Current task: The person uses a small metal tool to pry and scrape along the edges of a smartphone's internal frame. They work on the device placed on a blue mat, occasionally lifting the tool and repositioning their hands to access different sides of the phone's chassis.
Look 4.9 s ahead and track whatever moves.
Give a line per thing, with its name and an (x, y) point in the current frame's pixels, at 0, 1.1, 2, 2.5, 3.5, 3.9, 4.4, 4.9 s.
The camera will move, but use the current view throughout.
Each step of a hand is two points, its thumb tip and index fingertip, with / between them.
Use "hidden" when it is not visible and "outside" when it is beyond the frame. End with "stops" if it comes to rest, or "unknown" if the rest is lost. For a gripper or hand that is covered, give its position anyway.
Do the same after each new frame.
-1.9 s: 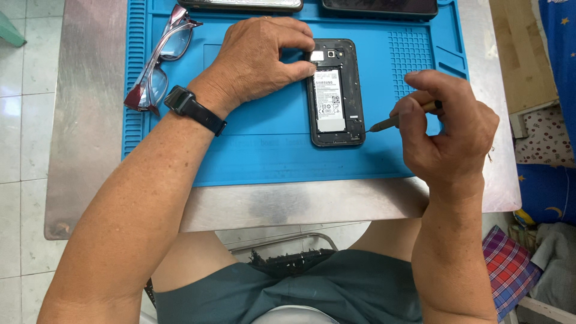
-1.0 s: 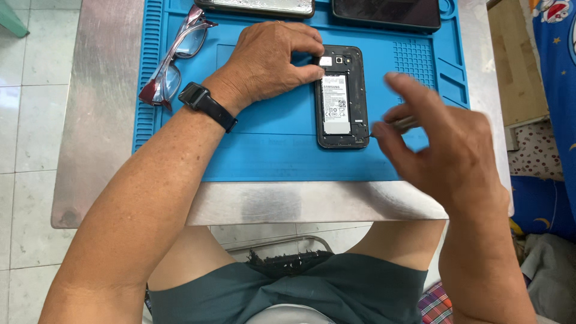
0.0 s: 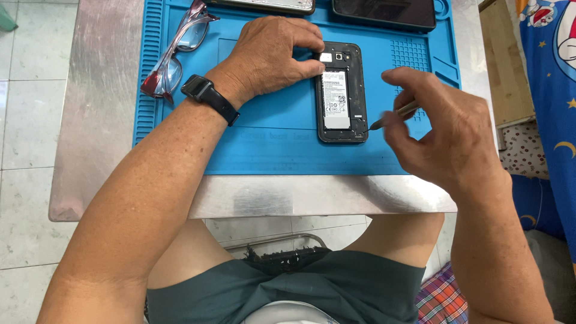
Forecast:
right hand: (389, 113)/(388, 77) (394, 106)/(388, 76) (383, 117)/(390, 68) (387, 112)/(389, 59) (391, 115)/(393, 74) (389, 112)/(410, 58) (389, 114)/(392, 70) (388, 123)/(363, 91)

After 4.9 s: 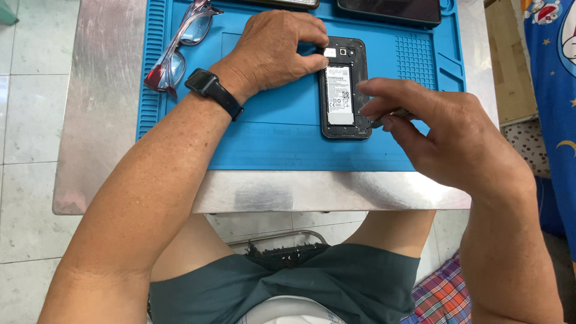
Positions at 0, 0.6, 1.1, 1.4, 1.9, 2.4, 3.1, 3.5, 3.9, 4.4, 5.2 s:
small brass precision screwdriver: (403, 113) (410, 108) (412, 100) (491, 74) (417, 17) (426, 76) (390, 124) stops
left hand: (323, 58)/(324, 48) (325, 60)/(325, 47) (325, 59)/(326, 47) (325, 61)/(326, 45) (329, 79)/(329, 39) (330, 70)/(331, 45) stops
right hand: (392, 118)/(368, 85) (391, 107)/(392, 68) (392, 103)/(405, 47) (504, 36)/(484, 75) (436, 10)/(434, 21) (450, 43)/(459, 11) (398, 108)/(395, 100) (396, 108)/(394, 101) (394, 108)/(391, 103) (392, 105)/(386, 108) (390, 102)/(390, 109)

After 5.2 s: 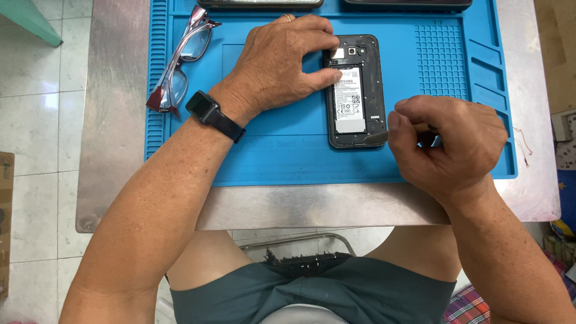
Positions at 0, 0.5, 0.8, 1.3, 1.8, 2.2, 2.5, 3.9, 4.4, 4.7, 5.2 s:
small brass precision screwdriver: (400, 132) (401, 133) (401, 135) (395, 138) (389, 139) (388, 136) (388, 126) (384, 117) (389, 117) (388, 115) (383, 118)
right hand: (403, 107)/(402, 116) (404, 109)/(400, 118) (403, 111)/(400, 120) (407, 112)/(402, 123) (403, 114)/(398, 124) (392, 118)/(389, 115) (375, 117)/(363, 103) (347, 132)/(358, 82) (370, 123)/(360, 87) (363, 110)/(359, 83) (366, 124)/(356, 73)

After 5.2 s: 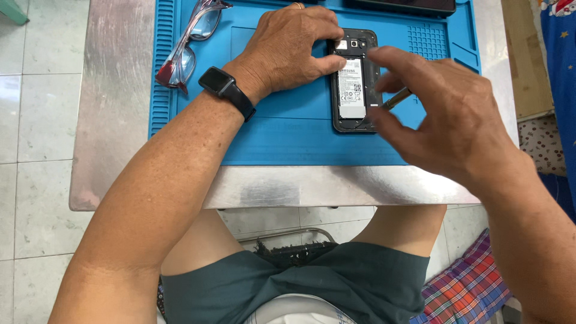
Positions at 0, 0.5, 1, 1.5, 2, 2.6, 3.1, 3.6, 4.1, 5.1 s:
small brass precision screwdriver: (392, 102) (393, 108) (391, 107) (393, 106) (393, 107) (401, 100) (431, 119) (425, 124) (422, 129) (398, 103)
right hand: (374, 108)/(373, 58) (384, 110)/(374, 65) (383, 112)/(378, 62) (385, 112)/(377, 62) (381, 112)/(379, 61) (380, 104)/(393, 43) (442, 109)/(490, 76) (432, 112)/(461, 85) (418, 118)/(427, 94) (385, 104)/(373, 68)

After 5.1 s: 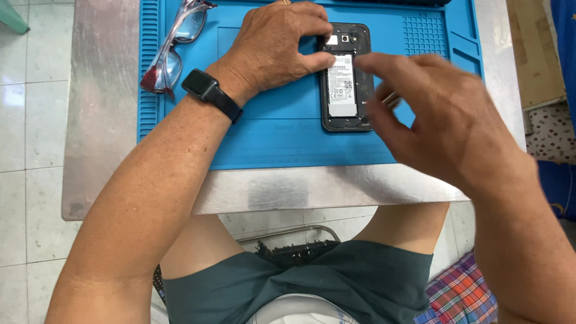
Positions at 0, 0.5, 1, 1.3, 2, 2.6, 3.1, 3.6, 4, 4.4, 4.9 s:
right hand: (375, 101)/(360, 64) (377, 101)/(351, 57) (403, 111)/(364, 55) (379, 102)/(376, 57) (382, 100)/(367, 56) (370, 108)/(368, 58) (372, 102)/(370, 60) (383, 105)/(371, 66) (379, 105)/(363, 61) (379, 106)/(367, 63) (393, 110)/(367, 70)

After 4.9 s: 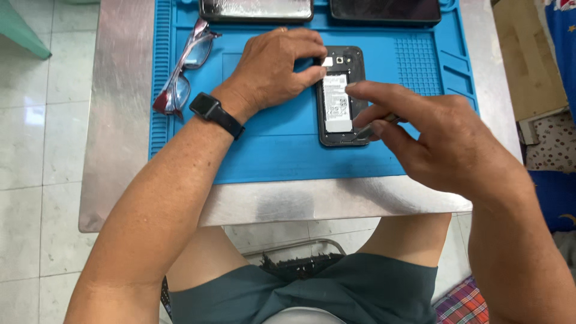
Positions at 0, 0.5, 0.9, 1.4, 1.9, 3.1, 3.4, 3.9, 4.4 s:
small brass precision screwdriver: (385, 121) (389, 120) (386, 116) (428, 44) outside (396, 14) (422, 25) (399, 30) (397, 26)
left hand: (322, 70)/(324, 56) (322, 73)/(325, 55) (321, 72)/(325, 54) (308, 54)/(328, 40) (305, 58)/(322, 46) (317, 63)/(325, 51) (317, 61)/(324, 53) (316, 66)/(324, 54) (315, 65)/(323, 53)
right hand: (382, 125)/(355, 90) (378, 122)/(361, 88) (375, 120)/(356, 75) (365, 126)/(343, 90) outside (409, 7)/outside (426, 5)/outside (400, 14)/outside (398, 13)/outside

